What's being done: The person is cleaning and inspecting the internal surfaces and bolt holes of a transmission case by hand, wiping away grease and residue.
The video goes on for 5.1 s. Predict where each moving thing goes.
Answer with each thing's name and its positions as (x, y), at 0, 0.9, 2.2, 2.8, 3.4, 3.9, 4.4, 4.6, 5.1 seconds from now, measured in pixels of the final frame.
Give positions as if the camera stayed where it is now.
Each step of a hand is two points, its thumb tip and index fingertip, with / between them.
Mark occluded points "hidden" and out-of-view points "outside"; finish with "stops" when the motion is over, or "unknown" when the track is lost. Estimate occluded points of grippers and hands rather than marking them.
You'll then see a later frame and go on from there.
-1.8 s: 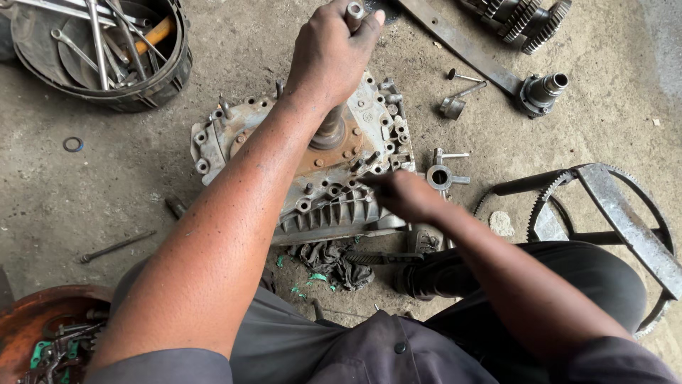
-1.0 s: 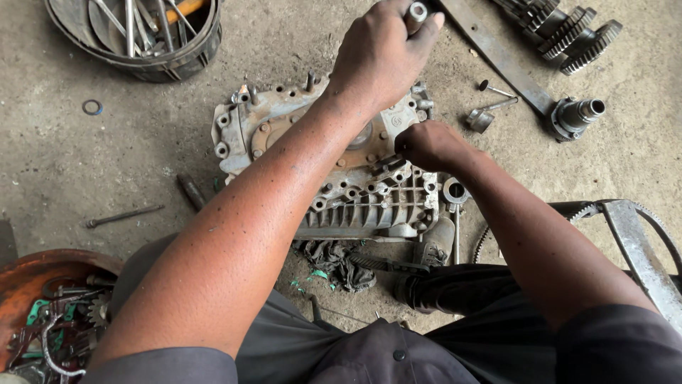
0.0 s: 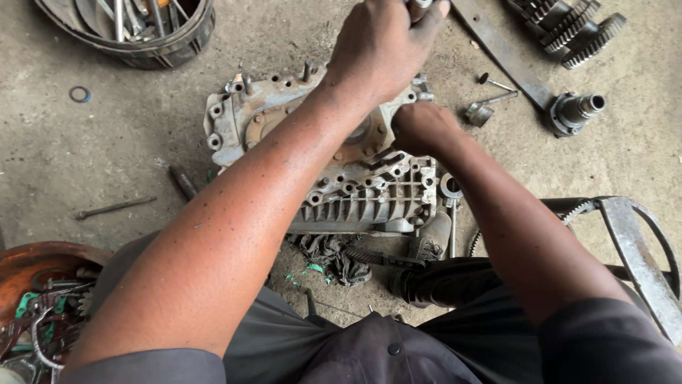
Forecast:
grey metal transmission case with upright shaft: (329, 155) (331, 154) (340, 155) (342, 153) (347, 152) (349, 153) (346, 151) (356, 143) (387, 135)
thin dark metal scraper blade: (391, 148) (393, 146) (401, 146) (411, 143) (409, 138) (414, 144) (411, 143) (412, 123) (407, 125)
left hand: (444, 6)/(422, 16) (441, 5)/(417, 7) (445, 9)/(419, 35) (444, 7)/(416, 26) (444, 7)/(417, 40) (442, 10)/(412, 36) (442, 5)/(408, 37) (440, 3)/(409, 38) (442, 2)/(415, 35)
right hand: (403, 141)/(414, 141) (396, 141)/(405, 141) (405, 140)/(412, 135) (409, 144)/(420, 139) (410, 139)/(421, 136) (410, 147)/(423, 148) (419, 134)/(423, 146) (418, 109)/(421, 124) (409, 112)/(429, 121)

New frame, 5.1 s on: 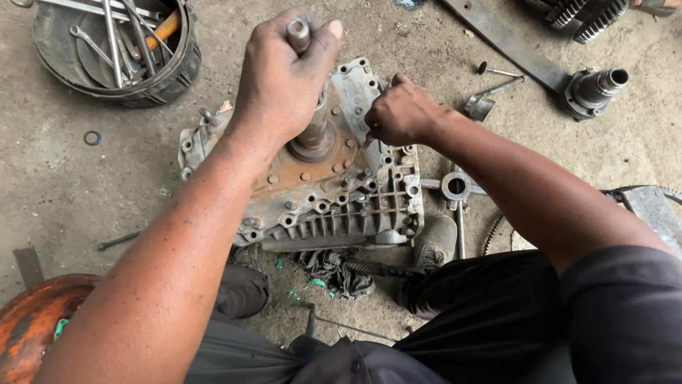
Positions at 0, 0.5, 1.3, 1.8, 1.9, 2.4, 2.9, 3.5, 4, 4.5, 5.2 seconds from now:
grey metal transmission case with upright shaft: (302, 171) (305, 171) (303, 169) (302, 170) (303, 171) (306, 168) (305, 169) (302, 170) (309, 169) (322, 155) (321, 142)
thin dark metal scraper blade: (370, 139) (371, 139) (363, 151) (371, 141) (366, 147) (369, 142) (370, 138) (373, 143) (380, 122) (384, 116) (401, 113)
left hand: (335, 28)/(315, 66) (337, 32)/(315, 63) (336, 30)/(317, 62) (335, 28)/(311, 62) (335, 28)/(305, 63) (336, 28)/(313, 61) (337, 27)/(306, 65) (339, 25)/(310, 59) (340, 30)/(311, 35) (338, 49)/(311, 25) (341, 66)/(325, 47)
right hand: (370, 126)/(393, 133) (369, 128)/(392, 141) (367, 145)/(383, 153) (363, 147)/(377, 153) (368, 140)/(387, 153) (371, 139)/(388, 146) (371, 138)/(388, 145) (370, 134)/(385, 149) (397, 114)/(380, 113) (383, 123)/(378, 118) (396, 115)/(394, 113)

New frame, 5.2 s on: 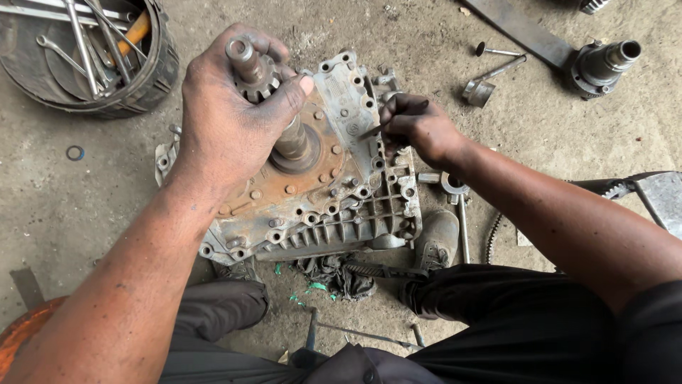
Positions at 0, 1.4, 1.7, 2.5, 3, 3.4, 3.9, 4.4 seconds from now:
thin dark metal scraper blade: (390, 122) (366, 131) (365, 128) (375, 123) (367, 111) (360, 109) (366, 102) (365, 111)
left hand: (305, 86)/(282, 67) (291, 86)/(265, 65) (294, 83)/(270, 65) (287, 76)/(258, 74) (292, 84)/(263, 68) (296, 80)/(270, 67) (294, 91)/(269, 70) (299, 91)/(273, 70)
right hand: (385, 124)/(383, 121) (354, 150)/(352, 154) (353, 154)/(348, 158) (361, 154)/(361, 158) (352, 132)/(349, 135) (352, 134)/(349, 138) (346, 129)/(346, 137) (352, 142)/(351, 148)

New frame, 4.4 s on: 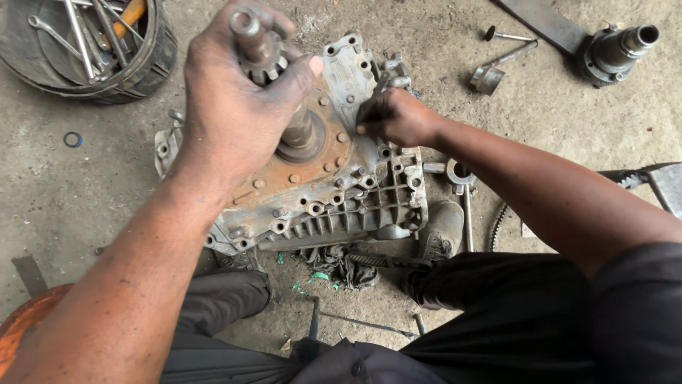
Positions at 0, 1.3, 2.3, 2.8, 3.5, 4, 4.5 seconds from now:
grey metal transmission case with upright shaft: (293, 166) (286, 170) (282, 171) (283, 174) (287, 172) (283, 177) (276, 179)
thin dark metal scraper blade: (376, 96) (381, 145) (387, 128) (388, 118) (376, 135) (387, 131) (388, 144)
right hand: (361, 128)/(360, 134) (357, 149)/(357, 150) (359, 152)/(358, 157) (359, 145)/(356, 147) (365, 154)/(360, 158) stops

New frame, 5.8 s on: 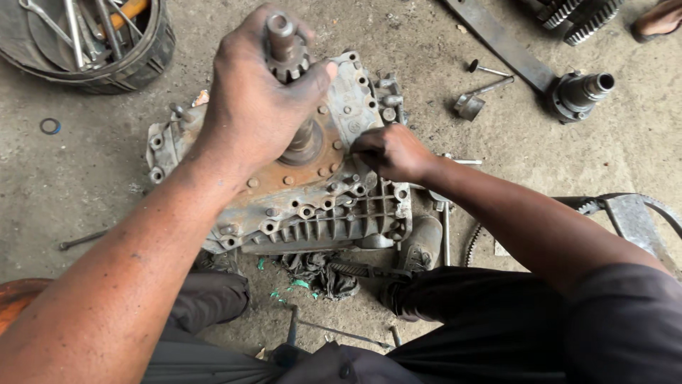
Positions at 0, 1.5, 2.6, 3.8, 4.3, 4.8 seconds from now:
thin dark metal scraper blade: (365, 150) (367, 153) (376, 186) (356, 165) (387, 126) (379, 140)
right hand: (365, 159)/(356, 154) (364, 147)/(363, 154) (376, 177)/(357, 166) (372, 172)/(370, 161) (359, 144)/(358, 144) (356, 152)/(357, 159)

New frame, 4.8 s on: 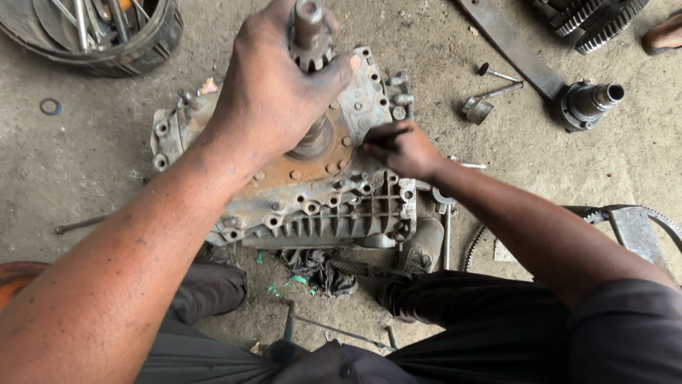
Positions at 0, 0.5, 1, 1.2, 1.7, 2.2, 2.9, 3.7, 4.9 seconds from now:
grey metal transmission case with upright shaft: (292, 164) (294, 166) (293, 167) (294, 167) (291, 165) (287, 169) (288, 168) (294, 169) (267, 204)
thin dark metal scraper blade: (386, 137) (388, 143) (380, 158) (390, 142) (379, 152) (393, 146) (381, 148) (431, 91) (372, 171)
left hand: (349, 69)/(322, 41) (351, 68)/(329, 34) (352, 69)/(330, 36) (354, 69)/(324, 41) (352, 62)/(321, 45) (359, 66)/(330, 41) (357, 63)/(325, 44) (356, 62)/(331, 36) (329, 17)/(316, 65)
right hand: (362, 147)/(362, 155) (362, 152)/(359, 153) (358, 163)/(359, 169) (370, 150)/(374, 156) (357, 162)/(358, 167) (367, 154)/(366, 154) (360, 161)/(365, 162) (404, 93)/(396, 84) (338, 172)/(326, 178)

